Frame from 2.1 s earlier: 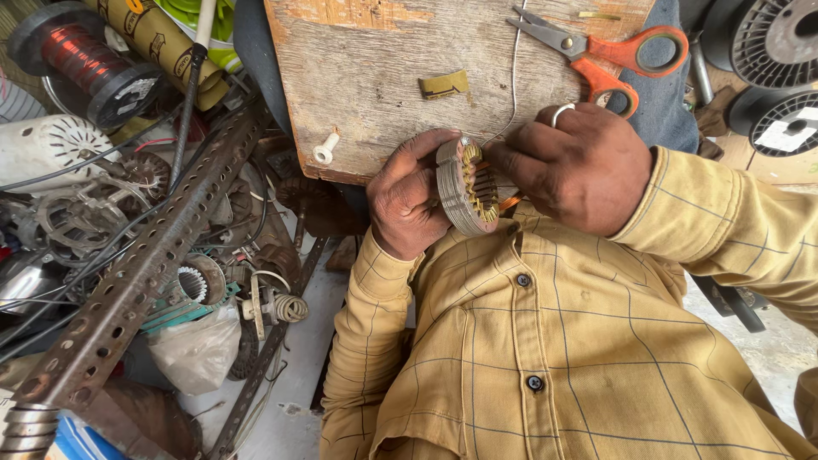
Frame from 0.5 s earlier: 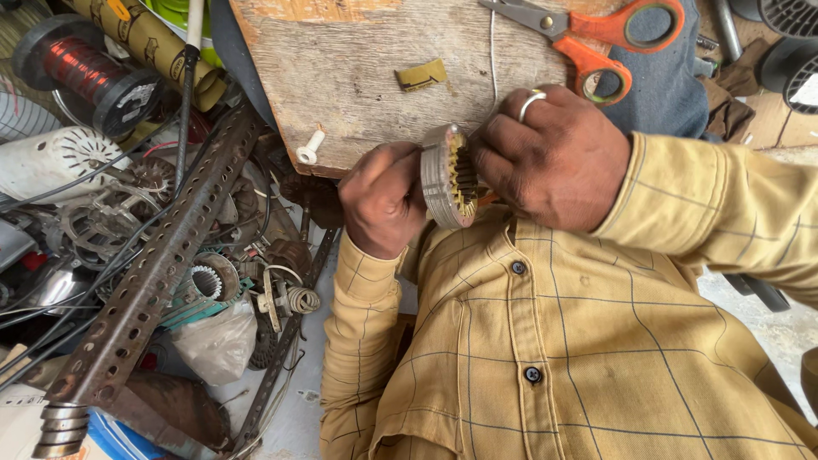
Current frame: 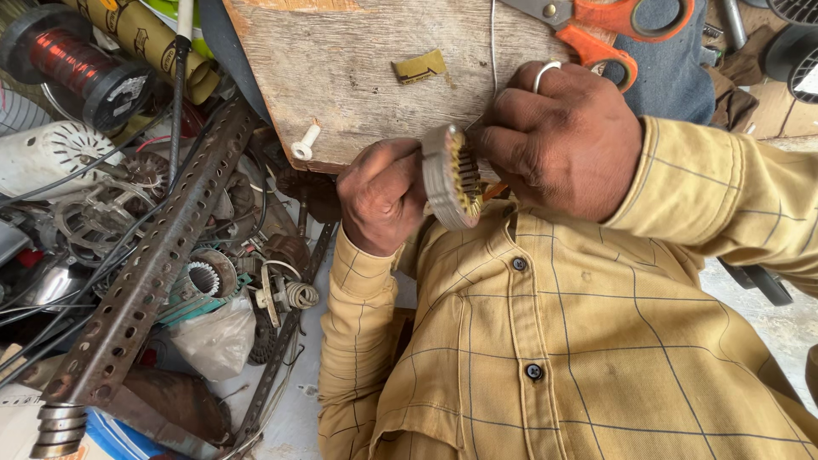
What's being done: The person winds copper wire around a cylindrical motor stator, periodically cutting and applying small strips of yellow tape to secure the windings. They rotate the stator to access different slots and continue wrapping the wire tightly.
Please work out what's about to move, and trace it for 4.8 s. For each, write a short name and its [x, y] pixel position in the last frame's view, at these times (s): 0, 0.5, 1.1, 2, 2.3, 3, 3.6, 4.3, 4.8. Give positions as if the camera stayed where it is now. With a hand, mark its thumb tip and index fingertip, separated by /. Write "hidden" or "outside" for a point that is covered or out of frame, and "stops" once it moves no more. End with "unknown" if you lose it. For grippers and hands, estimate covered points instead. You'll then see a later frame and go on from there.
cylindrical metal motor stator: [451, 178] [450, 183] [458, 171] [468, 197] stops
copper wire coil: [495, 190] [494, 186] [500, 183] [394, 210] stops
orange-handled scissors: [582, 22] [582, 22] [582, 22] [582, 22] [559, 30] [511, 117] [522, 105] [532, 99] [491, 106]
yellow tape strip: [418, 66] [418, 66] [418, 66] [440, 78] [417, 51] [446, 21] [461, 34] [400, 46] [402, 17]
left hand: [429, 161]/[429, 149] [432, 167]/[428, 154] [433, 159]/[425, 155] [414, 103]/[402, 66] [393, 80]/[403, 48] [392, 67]/[417, 52] [411, 69]/[438, 60] [370, 76]/[353, 45] [372, 57]/[362, 31]
right hand: [504, 166]/[470, 137] [496, 171]/[472, 141] [503, 163]/[486, 139] [547, 155]/[510, 139] [575, 102]/[567, 51] [549, 185]/[486, 88] [556, 162]/[503, 84] [553, 167]/[508, 80] [505, 188]/[455, 95]

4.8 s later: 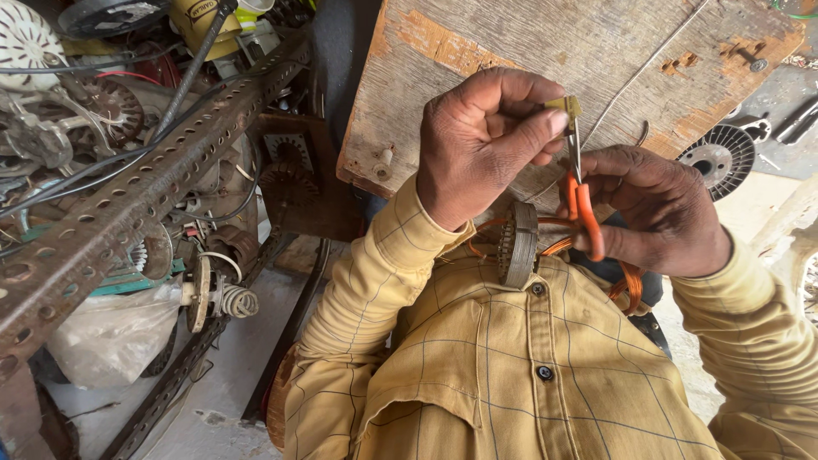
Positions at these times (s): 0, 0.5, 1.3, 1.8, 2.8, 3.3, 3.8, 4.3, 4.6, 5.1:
cylindrical metal motor stator: [518, 244] [518, 244] [518, 244] [518, 244] [518, 244] [517, 225] stops
copper wire coil: [624, 281] [624, 281] [624, 281] [624, 281] [624, 281] [578, 242] [589, 242] stops
orange-handled scissors: [578, 187] [573, 184] [591, 169] stops
yellow tape strip: [561, 105] [558, 105] [554, 147] hidden hidden hidden hidden hidden hidden hidden
left hand: [555, 122]/[553, 103] [555, 123]/[551, 98] [537, 167]/[534, 164] [582, 195]/[596, 167] [570, 221]/[565, 197] [540, 272]/[544, 181] [542, 273]/[553, 175] [540, 271]/[551, 176] stops
right hand: [591, 246]/[573, 170] [583, 231]/[569, 166] [619, 214]/[602, 193] [600, 193]/[597, 156] [596, 209]/[601, 203] [574, 252]/[575, 208] [573, 246]/[568, 208] [568, 242]/[564, 214] [564, 247]/[552, 220] [570, 236]/[554, 208]

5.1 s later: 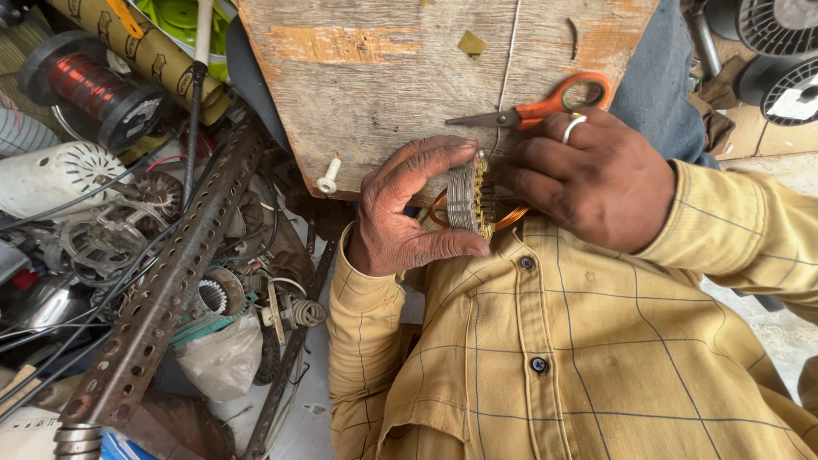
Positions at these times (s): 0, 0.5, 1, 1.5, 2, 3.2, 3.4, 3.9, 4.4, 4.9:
cylindrical metal motor stator: [469, 198] [471, 200] [490, 218] [485, 215] [480, 206] [460, 282] [464, 293] [255, 141] [323, 111] [345, 45]
copper wire coil: [510, 217] [508, 226] hidden hidden hidden [490, 310] [507, 324] outside [238, 68] outside
left hand: [482, 257]/[464, 151] [486, 257]/[470, 152] [469, 186]/[461, 158] [460, 196]/[456, 182] [467, 196]/[454, 176] [477, 331]/[442, 255] [489, 335]/[440, 274] [347, 180]/[193, 158] [363, 103]/[222, 111] [359, 125]/[353, 124]
right hand: [533, 198]/[502, 174] [523, 208]/[500, 188] [543, 210]/[510, 188] [538, 213]/[511, 178] [531, 208]/[502, 179] [506, 239]/[486, 208] [531, 244]/[491, 207] [284, 51]/[287, 34] [388, 136]/[347, 87] [385, 55]/[351, 8]

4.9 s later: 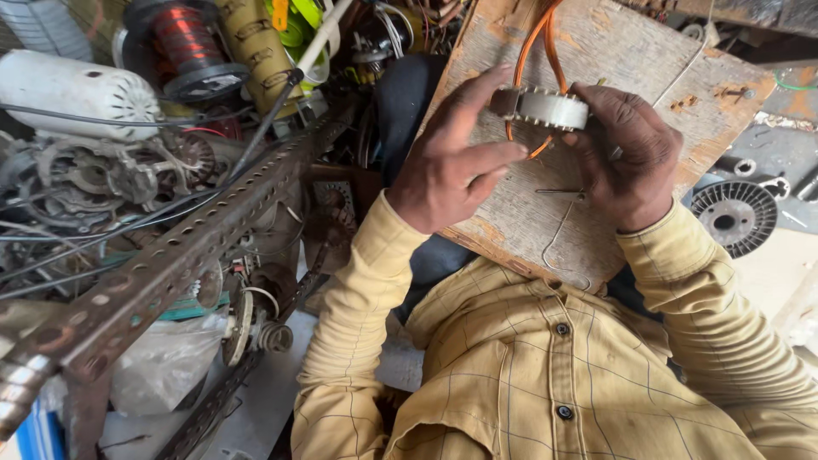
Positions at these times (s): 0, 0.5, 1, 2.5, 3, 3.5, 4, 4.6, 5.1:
cylindrical metal motor stator: [539, 109] [549, 82] [551, 89] [547, 87] [542, 96] [544, 100] [551, 83] stops
copper wire coil: [542, 32] [550, 114] [563, 62] [538, 35] [534, 47] [571, 19] [516, 115] [536, 30] [545, 25]
left hand: [513, 162]/[519, 157] [509, 133]/[509, 125] [508, 116]/[509, 101] [518, 109]/[500, 70] [516, 108]/[501, 71] [471, 133]/[448, 71] [517, 182]/[519, 162] [478, 155]/[464, 117] [497, 142]/[507, 125]
right hand: [571, 126]/[582, 89] [543, 135]/[553, 116] [538, 130]/[543, 111] [549, 133]/[622, 79] [539, 122]/[563, 94] [537, 136]/[559, 100] [551, 130]/[573, 105] [550, 122]/[572, 94] [554, 126]/[577, 94]

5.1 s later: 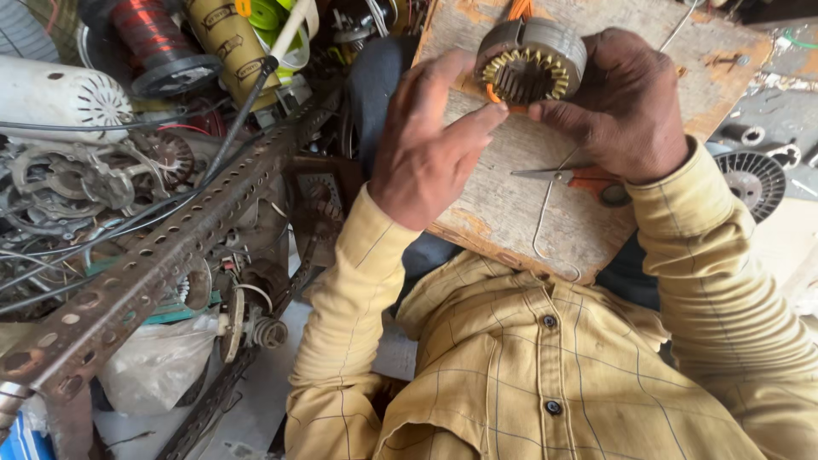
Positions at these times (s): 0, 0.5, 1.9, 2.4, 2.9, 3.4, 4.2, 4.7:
cylindrical metal motor stator: [530, 64] [539, 61] [528, 74] [481, 96] [489, 239] [584, 318] [614, 362] [609, 374]
copper wire coil: [520, 9] hidden outside outside [707, 192] [701, 317] hidden hidden
left hand: [477, 135]/[485, 117] [502, 102]/[485, 115] [488, 96]/[488, 25] [444, 98]/[408, 19] [460, 228]/[487, 151] [567, 299]/[605, 270] [573, 336]/[595, 312] [578, 341]/[601, 317]
right hand: [535, 116]/[557, 80] [531, 111]/[552, 72] [532, 122]/[554, 73] [507, 127]/[538, 80] [564, 268]/[556, 240] [648, 331]/[655, 328] [611, 377]/[606, 311] [608, 378]/[605, 329]

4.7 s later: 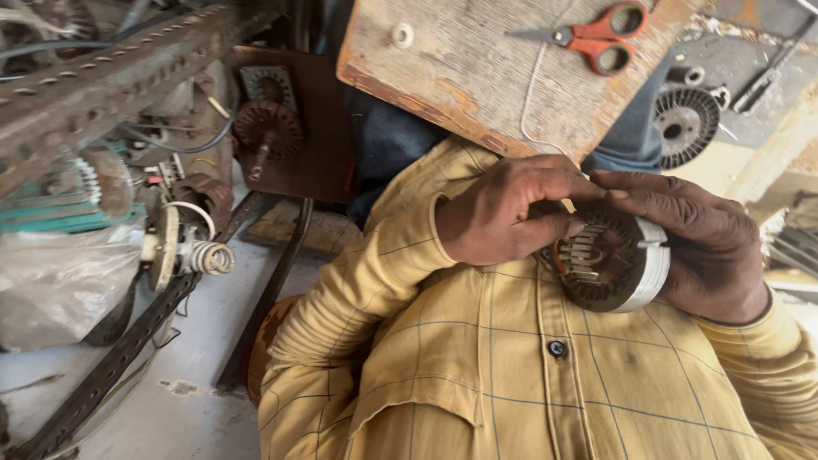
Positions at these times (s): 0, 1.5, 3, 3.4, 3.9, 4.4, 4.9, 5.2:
cylindrical metal motor stator: [611, 258] [614, 298] [555, 239] [560, 237] [565, 225] [586, 201] [594, 196] [581, 165]
copper wire coil: hidden hidden [771, 165] [735, 156] [767, 198] [730, 231] [740, 194] [729, 171]
left hand: [575, 230]/[604, 198] [582, 302]/[638, 240] [548, 218]/[586, 182] [551, 223]/[590, 189] [563, 202]/[593, 174] [580, 176]/[618, 149] [586, 162]/[632, 138] [581, 157]/[610, 113]
right hand: [609, 264]/[614, 202] [599, 296]/[588, 250] [696, 197]/[662, 177] [687, 180]/[649, 188] [685, 223]/[645, 194] [649, 213]/[633, 195] [678, 202]/[641, 191] [657, 170]/[622, 164]

